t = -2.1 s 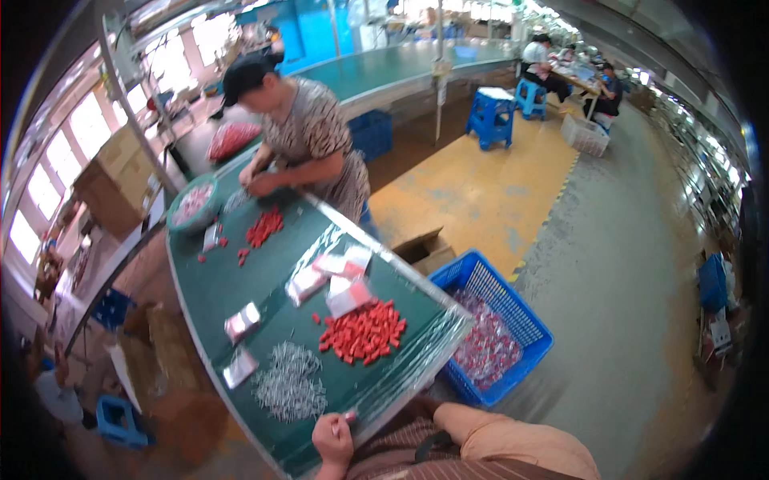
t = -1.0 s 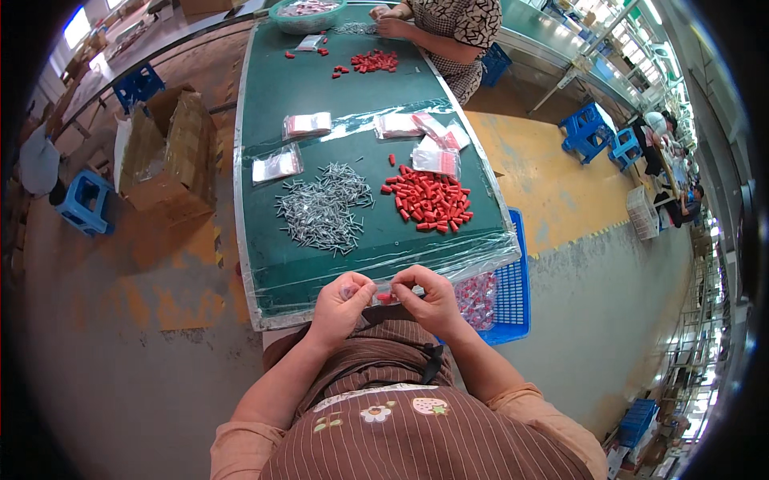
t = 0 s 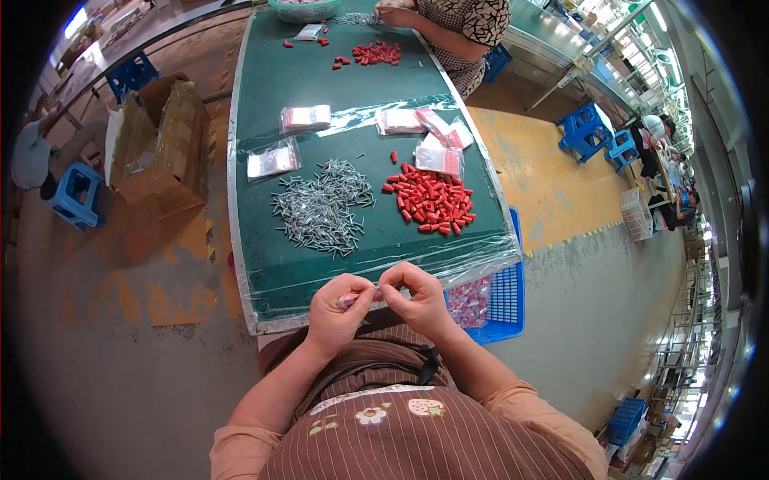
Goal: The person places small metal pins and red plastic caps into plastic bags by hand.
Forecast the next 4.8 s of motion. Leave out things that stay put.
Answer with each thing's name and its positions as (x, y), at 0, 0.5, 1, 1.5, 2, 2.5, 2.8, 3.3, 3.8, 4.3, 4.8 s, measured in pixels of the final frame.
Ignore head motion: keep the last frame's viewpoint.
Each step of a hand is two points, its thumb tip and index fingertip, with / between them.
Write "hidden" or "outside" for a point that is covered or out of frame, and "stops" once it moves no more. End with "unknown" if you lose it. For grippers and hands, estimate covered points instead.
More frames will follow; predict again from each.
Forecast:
left hand: (371, 293)/(373, 293) (369, 292)/(372, 293) (371, 291)/(372, 290) (372, 290)/(374, 290) (363, 286)/(365, 286) stops

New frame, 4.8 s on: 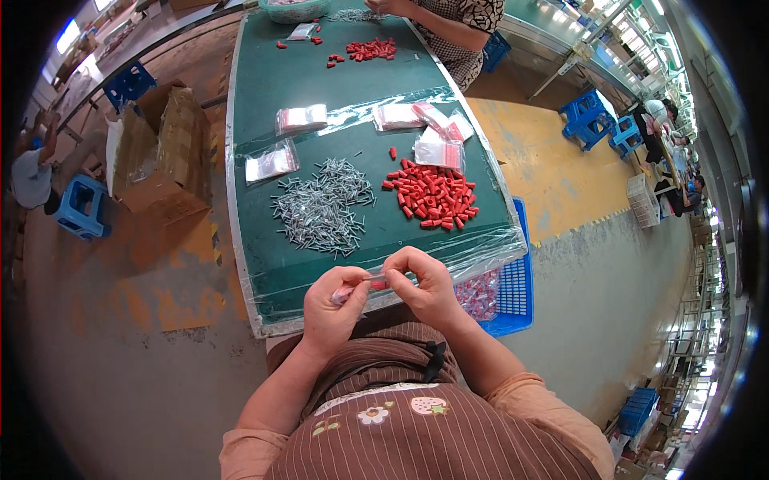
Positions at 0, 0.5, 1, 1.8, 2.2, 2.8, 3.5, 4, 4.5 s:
small clear zip bag with red caps: (379, 283) (379, 280) (377, 275) (396, 279) (366, 277) (377, 288) (364, 288) (356, 286) (349, 274)
bunch of empty clear zip bags: (341, 295) (346, 289) (349, 288) (366, 288) (326, 287) (333, 292) (320, 288) (315, 284) (309, 279)
left hand: (367, 286)/(367, 283) (369, 282)/(369, 283) (372, 281)/(372, 278) (390, 282)/(393, 282) (357, 280)/(359, 281) (363, 288)/(363, 284) (352, 284)/(350, 279) (348, 279)/(351, 282) (341, 272)/(343, 275)
right hand: (390, 275)/(391, 275) (387, 279)/(388, 275) (387, 276)/(387, 272) (404, 282)/(406, 278) (387, 275)/(387, 269) (394, 279)/(394, 278) (382, 272)/(381, 274) (371, 273)/(370, 277) (362, 273)/(364, 267)

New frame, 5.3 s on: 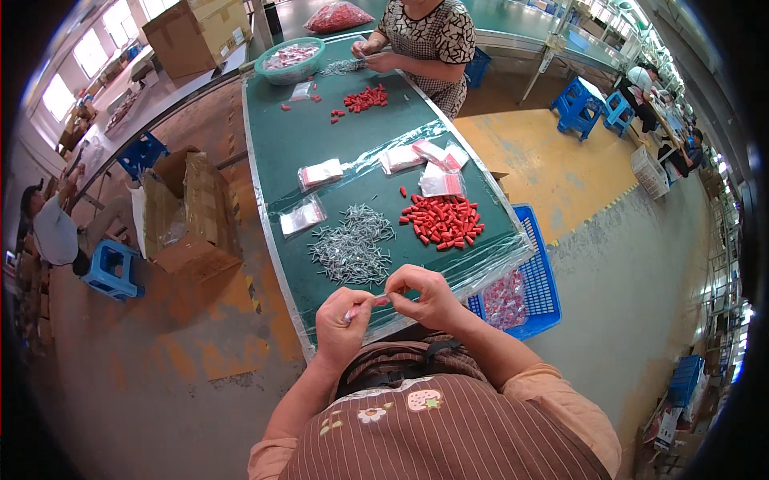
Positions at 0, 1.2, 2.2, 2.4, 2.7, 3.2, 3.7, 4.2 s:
bunch of empty clear zip bags: (352, 313) (366, 320) (345, 304) (344, 308) (344, 308) (347, 310) stops
right hand: (393, 299)/(394, 293) (379, 293)/(377, 297) (381, 304)/(382, 304) (384, 302)/(385, 300) stops

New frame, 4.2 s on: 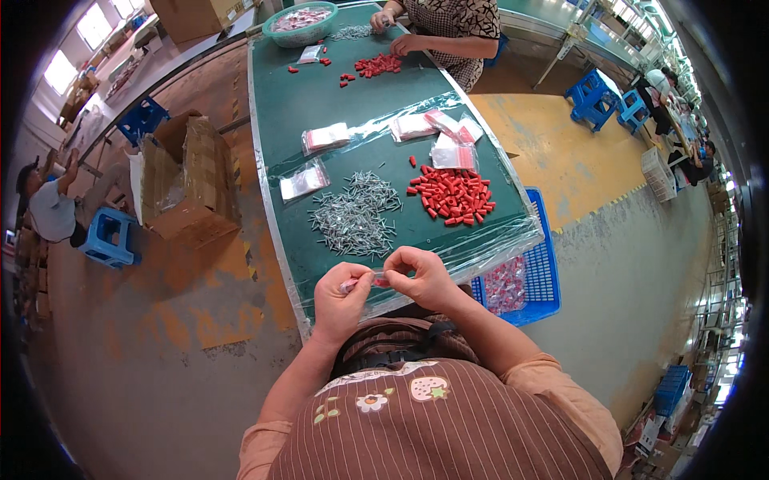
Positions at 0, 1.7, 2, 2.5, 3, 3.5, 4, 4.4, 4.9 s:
small clear zip bag with red caps: (380, 280) (396, 278) (395, 283) (397, 288) (524, 264) hidden hidden hidden hidden
bunch of empty clear zip bags: (347, 287) (358, 287) (356, 291) (356, 287) (361, 296) (375, 298) (371, 310) (369, 307) (352, 285)
left hand: (371, 277)/(373, 278) (387, 282)/(386, 281) (388, 282)/(385, 285) (383, 279)/(385, 287) (369, 283)/(384, 258) (385, 290)/(382, 247) (378, 281)/(383, 270) (375, 278)/(373, 285) (376, 278)/(367, 278)
right hand: (388, 275)/(389, 273) (406, 272)/(405, 269) (404, 272)/(403, 272) (402, 274)/(403, 277) (535, 257)/(535, 256) (406, 296)/(406, 283) (390, 279)/(392, 278) stops

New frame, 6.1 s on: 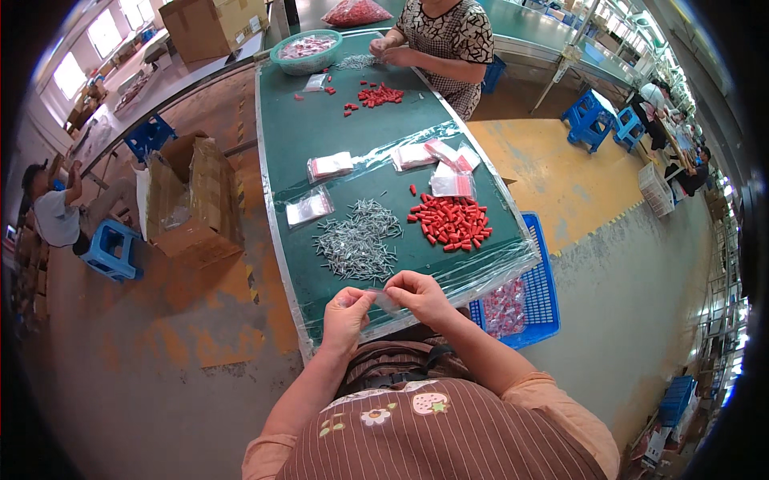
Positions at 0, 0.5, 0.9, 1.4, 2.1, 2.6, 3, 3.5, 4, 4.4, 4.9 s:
small clear zip bag: (383, 299) (382, 295) (384, 291) (385, 289) (384, 301) (378, 290) (388, 294) (371, 296) (374, 310) (368, 304) (361, 303)
left hand: (372, 294)/(368, 299) (365, 295)/(362, 302) (364, 290)/(362, 297) (368, 306)/(371, 293) (380, 303)/(380, 302) (375, 297)/(373, 300) (388, 299)/(385, 303) (362, 301)/(359, 307) (372, 304)/(374, 306) (363, 306)/(358, 305) (358, 301)/(358, 304)
right hand: (390, 292)/(387, 291) (389, 287)/(391, 288) (393, 285)/(396, 284) (393, 287)/(395, 287) (387, 299)/(384, 283) (390, 290)/(394, 282) (392, 297)/(395, 296) (380, 300)/(386, 300) (383, 313)/(387, 313) (383, 266)/(388, 260) (389, 257)/(389, 254)

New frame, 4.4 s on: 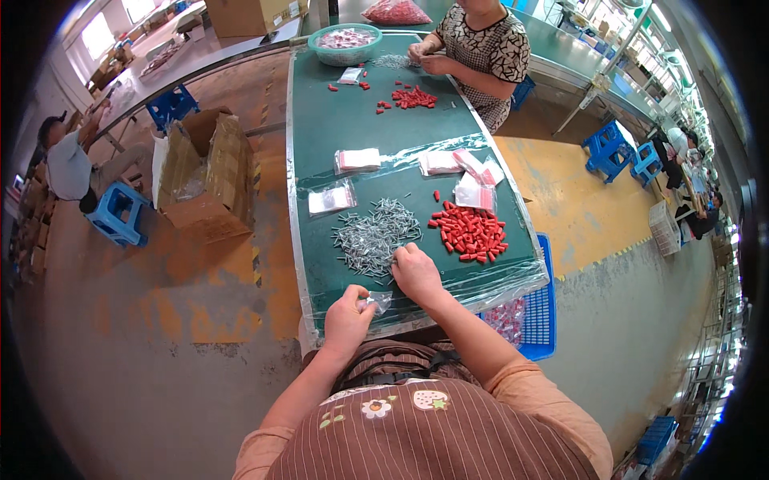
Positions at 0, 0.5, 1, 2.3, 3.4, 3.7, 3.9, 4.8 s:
small clear zip bag: (377, 302) (370, 301) (369, 284) (387, 274) (389, 277) (393, 279) (388, 284) (381, 280)
pinch of small metal pins: hidden (401, 255) (404, 249) (387, 267) (384, 268) hidden hidden hidden
left hand: (372, 304)/(367, 302) (367, 299)/(367, 301) (367, 282)/(363, 285) (383, 273)/(377, 276) (385, 275)/(381, 276) (382, 273)/(379, 275) (371, 272)/(368, 274) (369, 274)/(366, 277)
right hand: (396, 267)/(402, 262) (403, 259)/(403, 256) (404, 252)/(405, 251) (395, 273)/(393, 268) (392, 270)/(391, 265) (401, 259)/(400, 254) (408, 256)/(405, 250) (447, 241)/(447, 238)

